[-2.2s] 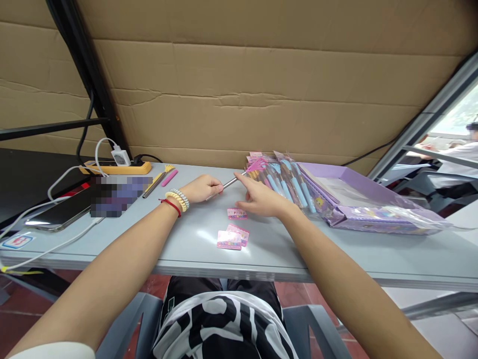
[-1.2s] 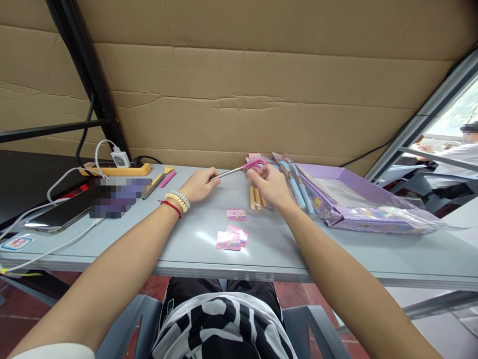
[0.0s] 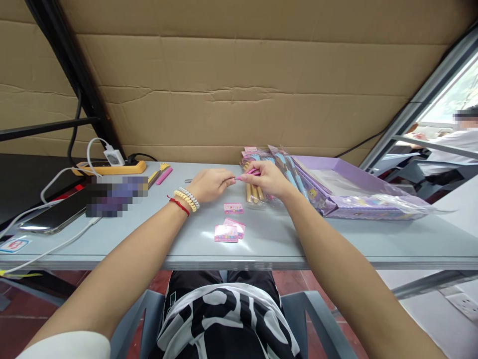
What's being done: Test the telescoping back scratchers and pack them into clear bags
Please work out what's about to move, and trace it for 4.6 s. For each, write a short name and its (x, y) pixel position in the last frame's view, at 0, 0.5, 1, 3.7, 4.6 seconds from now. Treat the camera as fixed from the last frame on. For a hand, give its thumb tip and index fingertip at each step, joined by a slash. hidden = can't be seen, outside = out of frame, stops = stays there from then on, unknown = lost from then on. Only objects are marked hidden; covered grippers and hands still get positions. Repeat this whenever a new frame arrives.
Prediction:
telescoping back scratcher with pink claw: (229, 181) (227, 154) (250, 151) (187, 191) (187, 191)
left hand: (232, 179)/(230, 185) (180, 155)/(184, 156) (157, 143)/(156, 160) (184, 274)/(187, 282) (185, 310)/(179, 312)
right hand: (239, 179)/(248, 179) (294, 151)/(306, 155) (367, 147)/(379, 161) (271, 279)/(275, 299) (289, 326)/(280, 317)

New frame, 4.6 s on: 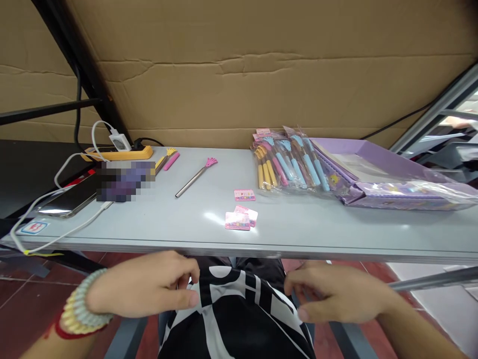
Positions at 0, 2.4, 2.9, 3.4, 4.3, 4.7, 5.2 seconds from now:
telescoping back scratcher with pink claw: (196, 177) (196, 177) (196, 177) (196, 177) (196, 177) (196, 177) (214, 161)

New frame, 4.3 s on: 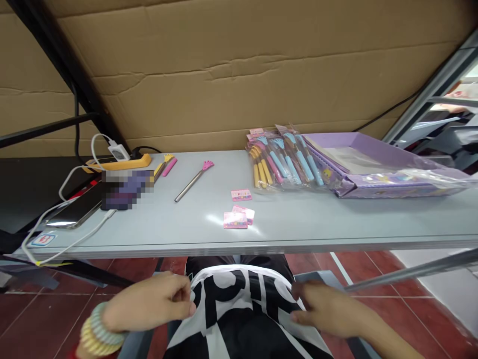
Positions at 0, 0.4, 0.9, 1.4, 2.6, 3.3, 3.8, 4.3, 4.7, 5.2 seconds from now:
telescoping back scratcher with pink claw: (194, 181) (194, 181) (210, 163) (253, 156) (258, 152) (257, 154) (257, 153) (257, 156) (257, 155) (251, 158)
pink handle sleeve: (170, 167) (170, 167) (170, 167) (170, 167) (170, 167) (172, 162) (175, 163) (191, 167) (195, 167) (204, 167)
right hand: (300, 312)/(299, 303) (243, 180)/(246, 183) (248, 169)/(248, 171) (246, 154)/(237, 162) (246, 154)/(244, 157) (243, 156)/(246, 162) (243, 155)/(247, 162) (247, 156)/(246, 161) (247, 155)/(247, 160) (250, 150)/(245, 157)

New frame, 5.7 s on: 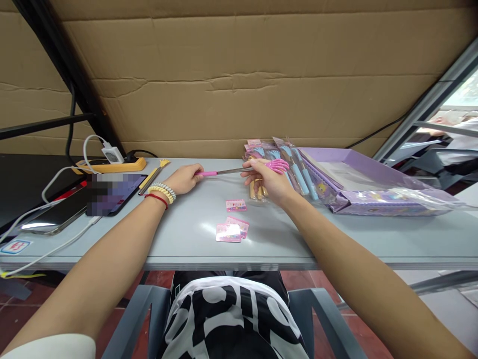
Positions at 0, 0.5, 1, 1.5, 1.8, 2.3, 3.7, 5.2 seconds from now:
telescoping back scratcher with pink claw: (249, 169) (252, 166) (255, 165) (259, 166) (259, 168) (258, 171) (225, 178) (225, 176)
pink handle sleeve: (202, 174) (201, 171) (198, 173) (200, 176) (202, 176) (209, 178) (188, 172) (203, 170)
left hand: (202, 176)/(202, 176) (207, 174)/(206, 177) (213, 173)/(194, 180) (217, 175)/(196, 182) (220, 176)/(198, 183) (228, 177)/(204, 185) (188, 174)/(186, 176) (200, 171)/(195, 171)
right hand: (248, 159)/(244, 167) (255, 158)/(248, 163) (261, 160)/(251, 162) (264, 163)/(253, 164) (264, 162)/(251, 166) (261, 165)/(249, 168) (239, 187)/(232, 186) (236, 180)/(226, 177)

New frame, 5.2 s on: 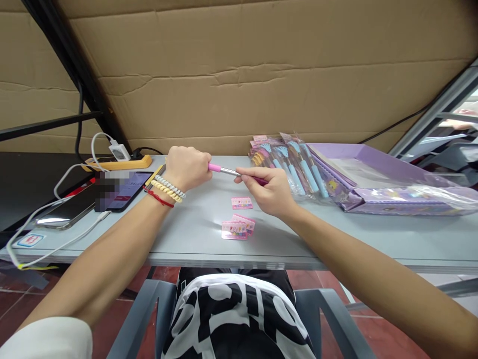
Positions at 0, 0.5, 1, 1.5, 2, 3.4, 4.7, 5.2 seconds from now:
telescoping back scratcher with pink claw: (231, 173) (231, 173) (236, 175) (283, 165) (288, 181) (258, 152) (251, 141) (256, 141)
pink handle sleeve: (208, 167) (210, 168) (217, 174) (253, 181) (280, 204) (243, 172) (151, 153) (136, 145)
left hand: (205, 168)/(200, 167) (209, 168)/(202, 169) (215, 174)/(210, 179) (259, 197)/(244, 193) (246, 194)/(238, 193) (247, 172)/(243, 179) (188, 150)/(187, 156) (171, 146)/(173, 149)
right hand: (242, 176)/(232, 173) (241, 176)/(232, 172) (255, 171)/(246, 168) (304, 106)/(304, 153) (274, 126)/(295, 156) (277, 100)/(266, 139) (387, 110)/(367, 131) (418, 131)/(415, 132)

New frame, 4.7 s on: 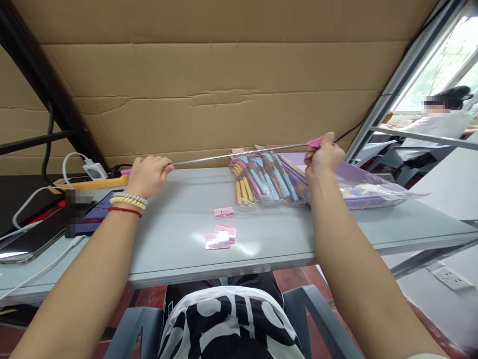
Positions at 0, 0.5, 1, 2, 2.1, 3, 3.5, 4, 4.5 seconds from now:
telescoping back scratcher with pink claw: (228, 156) (232, 155) (237, 159) (208, 180) (207, 180) (204, 189) stops
pink handle sleeve: (131, 172) (115, 165) (118, 167) (174, 194) (172, 192) hidden hidden hidden hidden
left hand: (170, 166)/(169, 171) (152, 163)/(154, 166) (157, 167)/(161, 167) (214, 181)/(209, 186) (213, 181)/(207, 185) (212, 188)/(212, 193) (209, 189)/(211, 193) (208, 187)/(206, 195) (207, 187)/(203, 196)
right hand: (330, 128)/(318, 144) (354, 143)/(351, 144) unknown

